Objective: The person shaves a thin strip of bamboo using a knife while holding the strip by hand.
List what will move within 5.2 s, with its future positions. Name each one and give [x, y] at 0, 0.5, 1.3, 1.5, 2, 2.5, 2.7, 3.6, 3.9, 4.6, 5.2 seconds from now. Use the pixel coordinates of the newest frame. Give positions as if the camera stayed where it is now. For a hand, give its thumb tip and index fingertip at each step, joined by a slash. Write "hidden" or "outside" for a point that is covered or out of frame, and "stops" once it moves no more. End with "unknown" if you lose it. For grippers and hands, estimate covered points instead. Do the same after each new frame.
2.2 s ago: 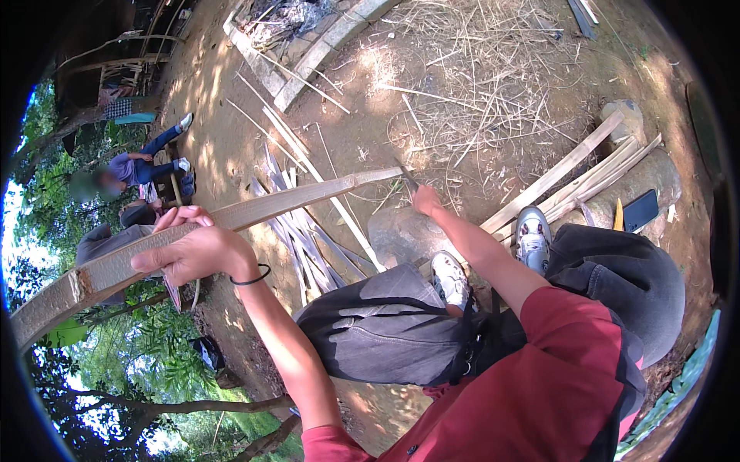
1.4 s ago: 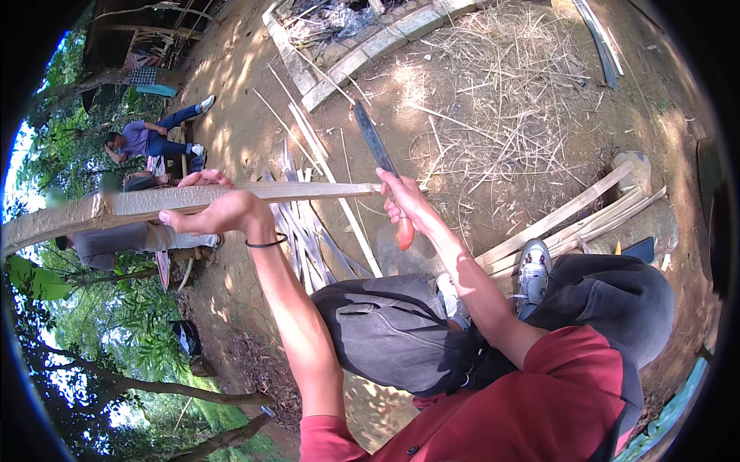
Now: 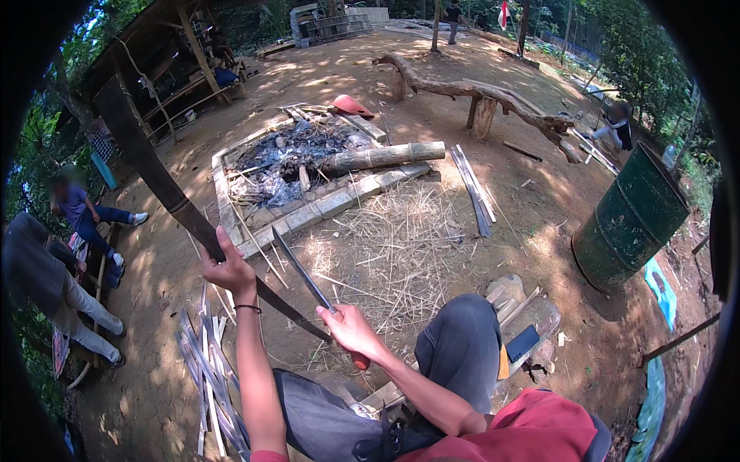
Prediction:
long flat bamboo strip: [208, 237] [212, 264] [231, 282] [227, 280] [234, 283] [250, 278] [251, 278] [243, 276] [248, 255] [232, 251] [221, 257]
large knife with reddish handle: [320, 298] [277, 305] [267, 304] [278, 306] [281, 308] [305, 316] [271, 309] [308, 334] [322, 332] [330, 349] [341, 344]
left hand: [219, 230]/[224, 236] [204, 238]/[213, 248] [214, 252]/[214, 255] [211, 250]/[202, 245] [209, 251]/[192, 240] [228, 241]/[218, 239] [231, 240]/[226, 249] [223, 235]/[219, 246] [228, 209]/[230, 226] [208, 185]/[204, 203] [190, 199]/[191, 215]
right hand: [320, 310]/[333, 327] [291, 324]/[289, 327] [287, 330]/[289, 331] [292, 331]/[294, 333] [297, 337]/[300, 338] [313, 337]/[317, 337] [298, 339]/[301, 338] [316, 349]/[318, 353] [319, 338]/[323, 344] [333, 355]/[336, 359] [339, 348]/[343, 357]

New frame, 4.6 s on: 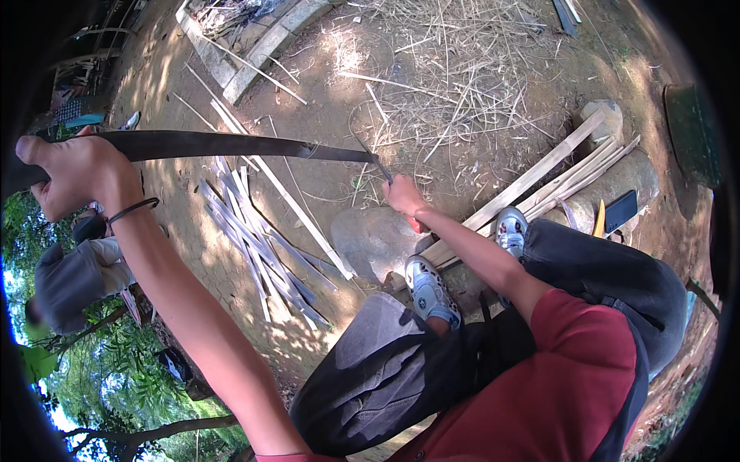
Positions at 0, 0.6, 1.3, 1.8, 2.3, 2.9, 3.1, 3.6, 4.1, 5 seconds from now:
long flat bamboo strip: [145, 144] [135, 166] [84, 141] [80, 240] [124, 271] [132, 260] [137, 257] [134, 253] [142, 265] [125, 263]
large knife with reddish handle: [385, 173] [400, 166] [319, 59] [284, 219] [270, 233] [348, 203] [296, 216] [328, 205] [332, 206] [352, 196]
right hand: [390, 184]/[395, 185] [397, 172]/[404, 184] [332, 97]/[348, 136] [310, 254]/[328, 259] [307, 269]/[316, 261] [351, 231]/[358, 237] [334, 248]/[340, 236] [348, 230]/[351, 231] [352, 235]/[355, 231] [356, 221]/[359, 221]

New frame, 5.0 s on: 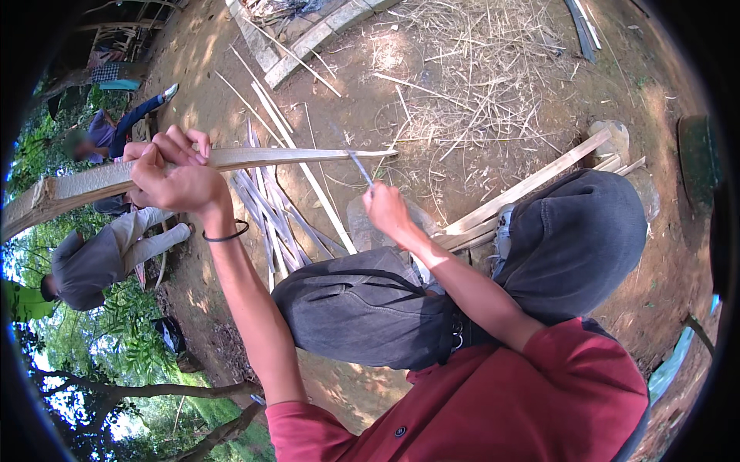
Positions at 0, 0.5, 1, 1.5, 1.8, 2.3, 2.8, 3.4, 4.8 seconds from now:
long flat bamboo strip: [191, 162] [188, 164] [189, 150] [192, 101] [199, 83] [177, 82] [150, 83] [139, 104] [190, 115]
large knife with reddish handle: [364, 173] [365, 175] [365, 168] [310, 142] [361, 151] [321, 125] [364, 141] [377, 164] [378, 161]
left hand: [145, 146]/[158, 157] [137, 150]/[151, 157] [140, 137]/[154, 145] [147, 76]/[162, 90] [153, 49]/[164, 67] [156, 61]/[170, 72] [150, 76]/[165, 81] [136, 94]/[154, 100] [129, 94]/[139, 101]
right hand: [366, 194]/[369, 196] [368, 195]/[372, 194] [370, 190]/[376, 193] [319, 165]/[326, 175] [371, 168]/[378, 168] [339, 152]/[349, 156] [369, 164]/[381, 169] [375, 174]/[383, 177] [380, 178]/[386, 185]

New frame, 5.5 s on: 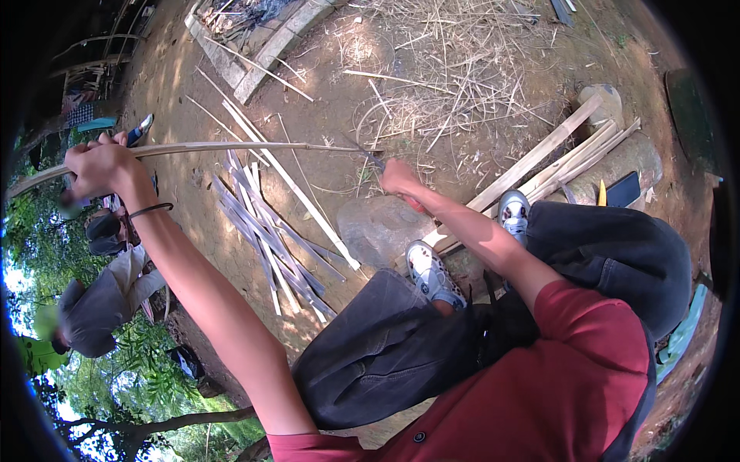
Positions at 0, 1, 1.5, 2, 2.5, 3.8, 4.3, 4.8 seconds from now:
large knife with reddish handle: [378, 163] [349, 161] [380, 161] [395, 170] [348, 163] [384, 159] [407, 171] [368, 171]
left hand: [81, 148]/[91, 153] [80, 138]/[90, 138] [79, 132]/[94, 128] [81, 151]/[94, 150] [75, 160]/[96, 159] unknown
right hand: [383, 176]/[389, 180] [350, 177]/[356, 183] [383, 172]/[390, 178] [402, 176]/[404, 173] [355, 178]/[362, 180] [381, 175]/[385, 181] [410, 176]/[413, 173] [381, 184]/[386, 181]

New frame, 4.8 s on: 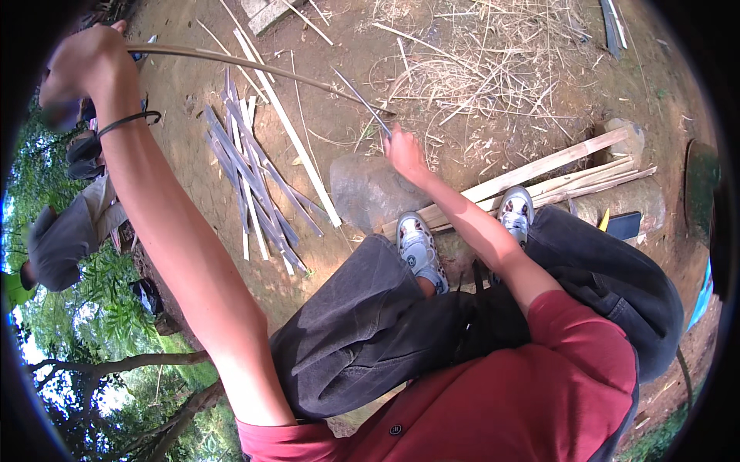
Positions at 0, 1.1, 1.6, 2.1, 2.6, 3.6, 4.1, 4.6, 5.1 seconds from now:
long flat bamboo strip: hidden [152, 36] [147, 49] [156, 37] [140, 54] [116, 87] [118, 162] [123, 179] [121, 163]
large knife with reddish handle: [382, 125] [409, 126] [415, 134] [421, 134] [382, 123] [345, 110] [373, 138] [360, 142] [358, 139]
right hand: [392, 142]/[397, 141] [406, 140]/[406, 147] [422, 143]/[423, 144] [425, 143]/[428, 141] [384, 137]/[390, 144] [352, 142]/[358, 138] [365, 159]/[371, 155] stops

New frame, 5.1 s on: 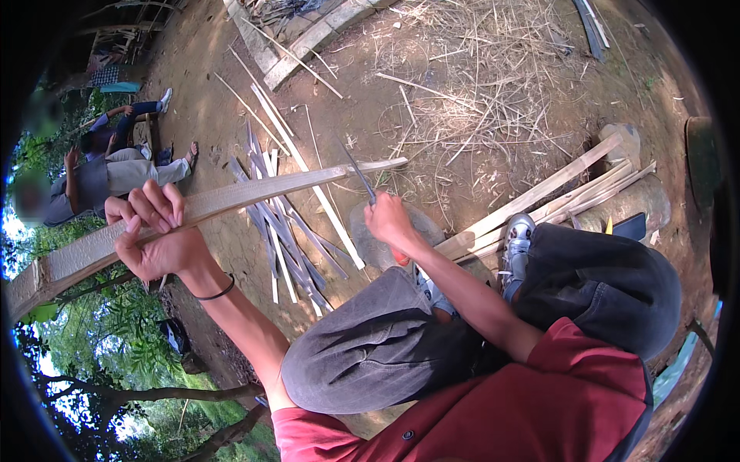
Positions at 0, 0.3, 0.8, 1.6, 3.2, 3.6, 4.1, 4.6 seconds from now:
long flat bamboo strip: [179, 214] [183, 204] [178, 207] [171, 205] [137, 95] [132, 27] outside hidden
large knife with reddish handle: [369, 188] [400, 186] [402, 188] [303, 205] outside hidden hidden hidden
left hand: [126, 223]/[134, 224] [129, 217]/[138, 221] [127, 216]/[134, 216] [128, 205]/[136, 211] [185, 95]/[183, 103] [218, 109]/outside [182, 143]/[190, 103] [390, 127]/[424, 94]
right hand: [373, 206]/[377, 202] [394, 202]/[400, 199] [400, 207]/[405, 203] [319, 233]/[324, 220] [224, 52]/[266, 38] [147, 67]/[166, 41] [200, 2]/outside unknown

